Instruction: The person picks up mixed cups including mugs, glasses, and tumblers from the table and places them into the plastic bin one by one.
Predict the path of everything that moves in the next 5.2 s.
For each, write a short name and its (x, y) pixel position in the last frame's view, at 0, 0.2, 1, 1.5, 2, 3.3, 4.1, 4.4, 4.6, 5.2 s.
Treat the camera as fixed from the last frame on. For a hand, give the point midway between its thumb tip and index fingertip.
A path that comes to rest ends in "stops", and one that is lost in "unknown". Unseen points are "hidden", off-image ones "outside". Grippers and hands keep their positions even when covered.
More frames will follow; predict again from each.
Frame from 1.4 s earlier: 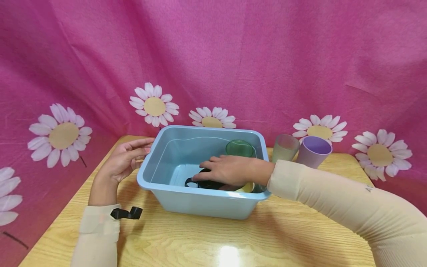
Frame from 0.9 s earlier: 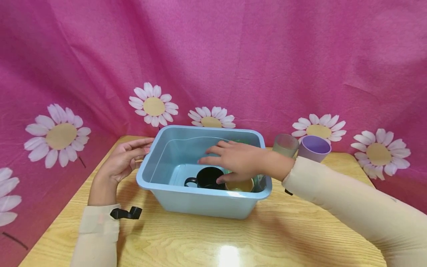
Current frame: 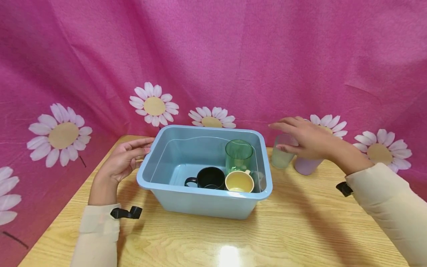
purple plastic cup: (308, 162) (308, 162) (306, 157) (317, 146) (305, 124) (221, 121) (212, 150) (211, 152) stops
right hand: (274, 138) (286, 137) (301, 147) (309, 136) (295, 115) (214, 119) (207, 150) (206, 153) (208, 154) (211, 159)

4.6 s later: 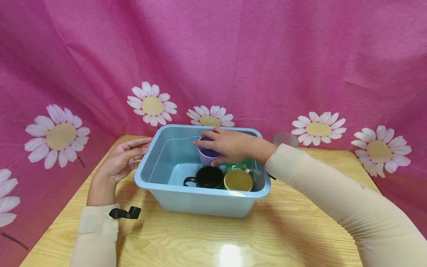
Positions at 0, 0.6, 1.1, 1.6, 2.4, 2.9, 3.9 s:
frosted translucent tumbler: (285, 141) (285, 141) (285, 141) (285, 141) (282, 150) (285, 129) (197, 119)
right hand: (205, 154) (209, 159) (215, 147) (251, 130) (276, 140) (279, 121) (195, 110)

